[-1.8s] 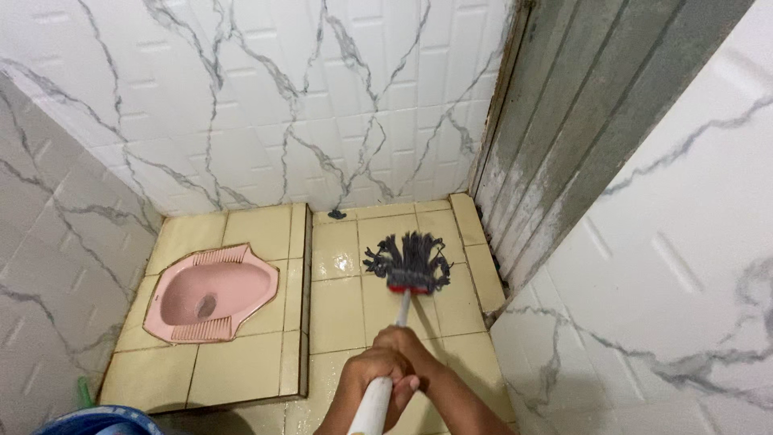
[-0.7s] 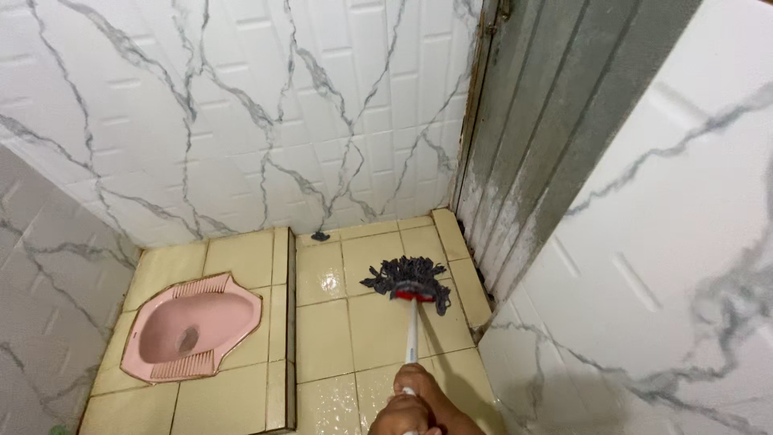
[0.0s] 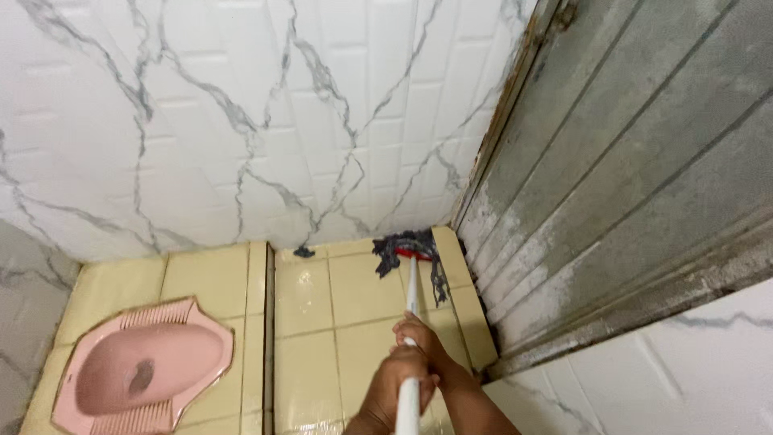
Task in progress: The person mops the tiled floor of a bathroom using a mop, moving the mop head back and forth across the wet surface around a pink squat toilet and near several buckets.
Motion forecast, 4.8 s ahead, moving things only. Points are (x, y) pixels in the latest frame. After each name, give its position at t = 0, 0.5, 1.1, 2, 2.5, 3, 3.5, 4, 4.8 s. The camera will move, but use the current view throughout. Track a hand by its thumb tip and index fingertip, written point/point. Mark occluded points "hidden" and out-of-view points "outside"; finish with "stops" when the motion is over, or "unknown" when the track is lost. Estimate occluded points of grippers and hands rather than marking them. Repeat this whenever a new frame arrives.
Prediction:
string mop with white handle and gray head: (413, 278) (273, 397) (233, 344) (211, 315) outside outside (253, 410) (247, 380) (181, 287)
left hand: (436, 385)/(420, 389) outside outside (237, 380)/(218, 399) outside outside outside outside (184, 263)/(174, 279)
right hand: (394, 351)/(404, 349) outside (251, 430)/(261, 423) (229, 360)/(234, 357) outside outside outside outside (182, 326)/(175, 320)

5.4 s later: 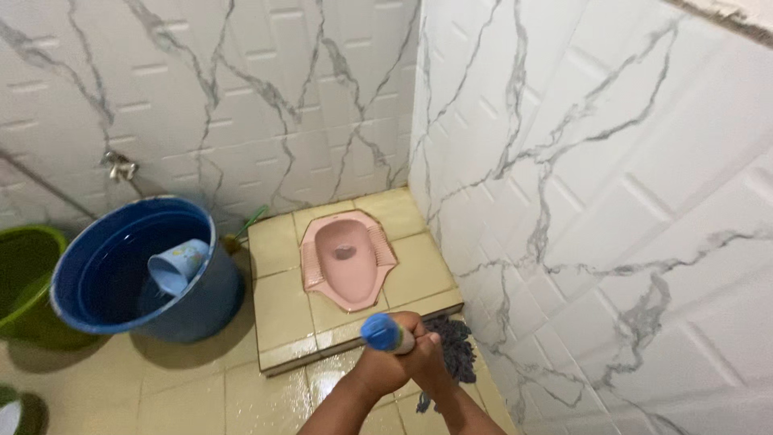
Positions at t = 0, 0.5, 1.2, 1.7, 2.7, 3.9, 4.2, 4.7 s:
string mop with white handle and gray head: (420, 344) (345, 371) (334, 378) (328, 391) (325, 369) (116, 431) (129, 426) (229, 400)
left hand: (435, 339)/(417, 348) (319, 398)/(301, 422) (349, 414)/(324, 425) (290, 415)/(268, 434) (364, 372)/(345, 379) outside outside outside
right hand: (383, 337)/(386, 323) (294, 399)/(310, 397) (305, 420)/(305, 409) (281, 418)/(287, 412) (316, 391)/(322, 384) outside outside outside

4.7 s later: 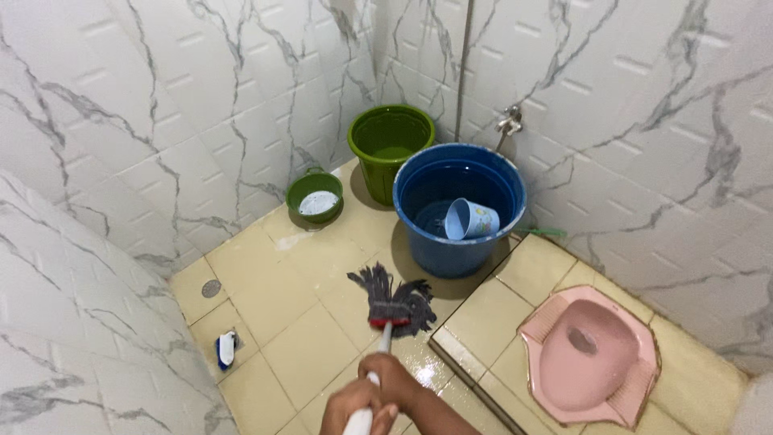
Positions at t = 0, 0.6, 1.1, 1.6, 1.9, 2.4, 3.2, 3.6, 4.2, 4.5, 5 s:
string mop with white handle and gray head: (385, 338) (403, 317) (407, 310) (418, 326) (398, 277) (355, 214) (360, 196) (376, 224) (389, 355) (363, 333) (311, 257)
left hand: (387, 408)/(370, 417) (432, 396)/(416, 404) (447, 382)/(434, 390) (474, 383)/(466, 391) (443, 320)/(432, 325) (388, 258)/(378, 262) (398, 234)/(391, 238) (418, 270)/(411, 274) (462, 396)/(454, 410) (444, 377)/(436, 391) (374, 285)/(367, 295)
right hand: (361, 389)/(367, 379) (387, 369)/(391, 367) (407, 351)/(404, 352) (424, 373)/(421, 379) (405, 320)/(404, 323) (360, 263)/(365, 260) (372, 252)/(374, 253) (387, 283)/(388, 282) (426, 404)/(420, 412) (394, 379)/(393, 389) (336, 293)/(337, 308)

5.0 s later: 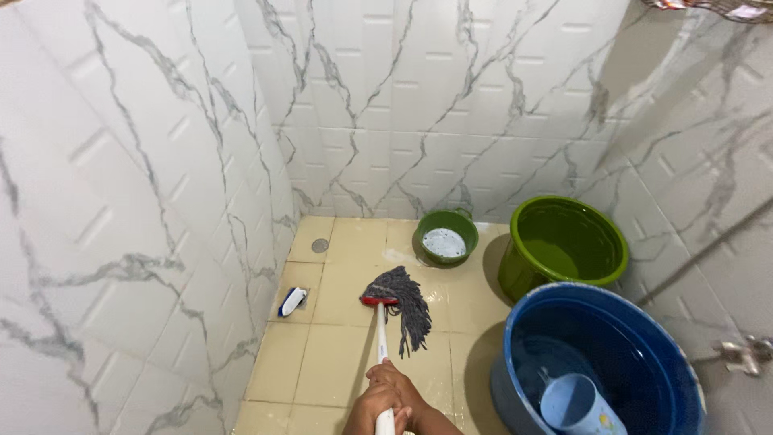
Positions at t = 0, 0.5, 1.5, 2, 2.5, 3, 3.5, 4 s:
string mop with white handle and gray head: (382, 323) (368, 255) (372, 245) (373, 315) (331, 428) (315, 424) (336, 318) (333, 253)
left hand: (406, 411)/(392, 415) (383, 314)/(372, 316) (382, 297)/(370, 301) (399, 396)/(385, 400) outside outside (350, 396)/(334, 398) (343, 302)/(331, 302)
right hand: (379, 368)/(368, 383) (363, 302)/(359, 307) (361, 298)/(352, 301) (366, 373)/(357, 383) outside outside (335, 363)/(325, 370) (326, 301)/(322, 302)

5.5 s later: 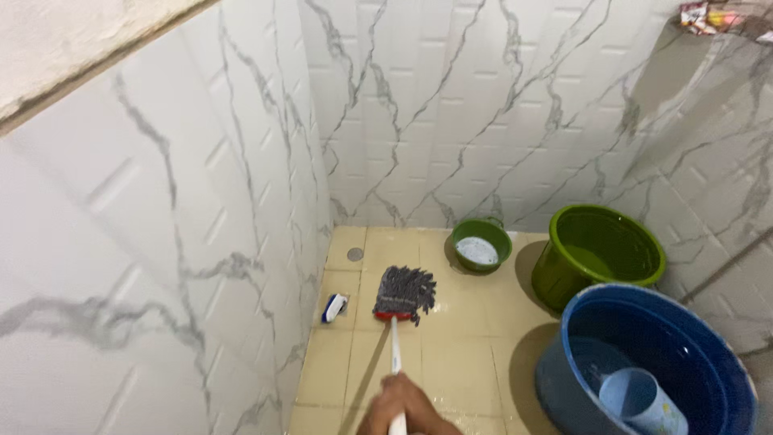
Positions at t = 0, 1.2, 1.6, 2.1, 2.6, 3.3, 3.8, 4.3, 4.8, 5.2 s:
string mop with white handle and gray head: (395, 334) (404, 209) (401, 204) (386, 252) (364, 312) (368, 233) (370, 215) (354, 262) (341, 279) (339, 252)
left hand: (427, 418)/(411, 400) (425, 252)/(419, 251) (415, 229)/(413, 229) (399, 334)/(390, 332) (372, 394)/(363, 393) (388, 289)/(382, 288) (388, 247)/(383, 247) (374, 346)/(365, 345) (355, 360)/(346, 359) (369, 332)/(360, 332)
right hand: (391, 386)/(385, 390) (403, 256)/(399, 256) (398, 235)/(391, 236) (379, 300)/(376, 309) (357, 358)/(355, 363) (369, 284)/(363, 279) (371, 245)/(366, 251) (353, 321)/(349, 323) (336, 337)/(329, 331) (342, 311)/(340, 312)

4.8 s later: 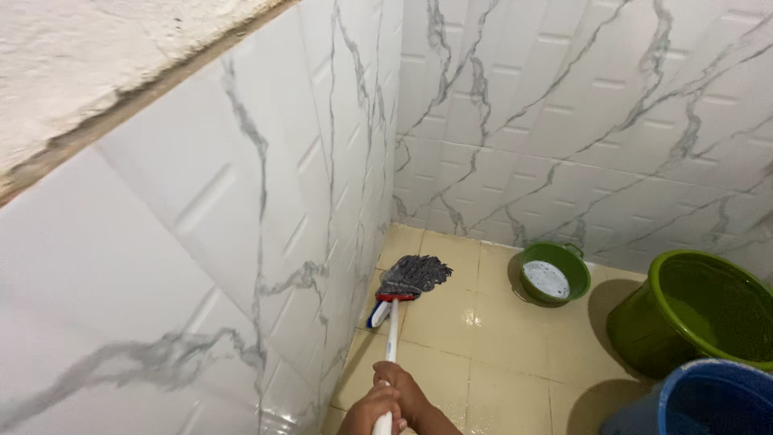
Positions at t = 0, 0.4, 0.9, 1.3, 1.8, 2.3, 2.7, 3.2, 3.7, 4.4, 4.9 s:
string mop with white handle and gray head: (395, 317) (395, 283) (401, 239) (398, 204) (416, 230) (449, 304) (428, 396) outside (425, 337) (436, 234) (446, 203)
left hand: (403, 420)/(392, 417) (419, 385)/(409, 383) (412, 333)/(404, 329) (404, 233)/(400, 233) (433, 297)/(424, 295) (467, 395)/(458, 389) outside outside outside/(419, 433) (454, 304)/(446, 301) (467, 223)/(460, 221)
right hand: (380, 379)/(373, 369) (390, 351)/(387, 350) (389, 307)/(392, 302) (386, 238)/(384, 235) (405, 283)/(407, 287) (432, 360)/(436, 362) outside outside (400, 394)/(401, 397) (428, 284)/(426, 282) (432, 233)/(429, 233)

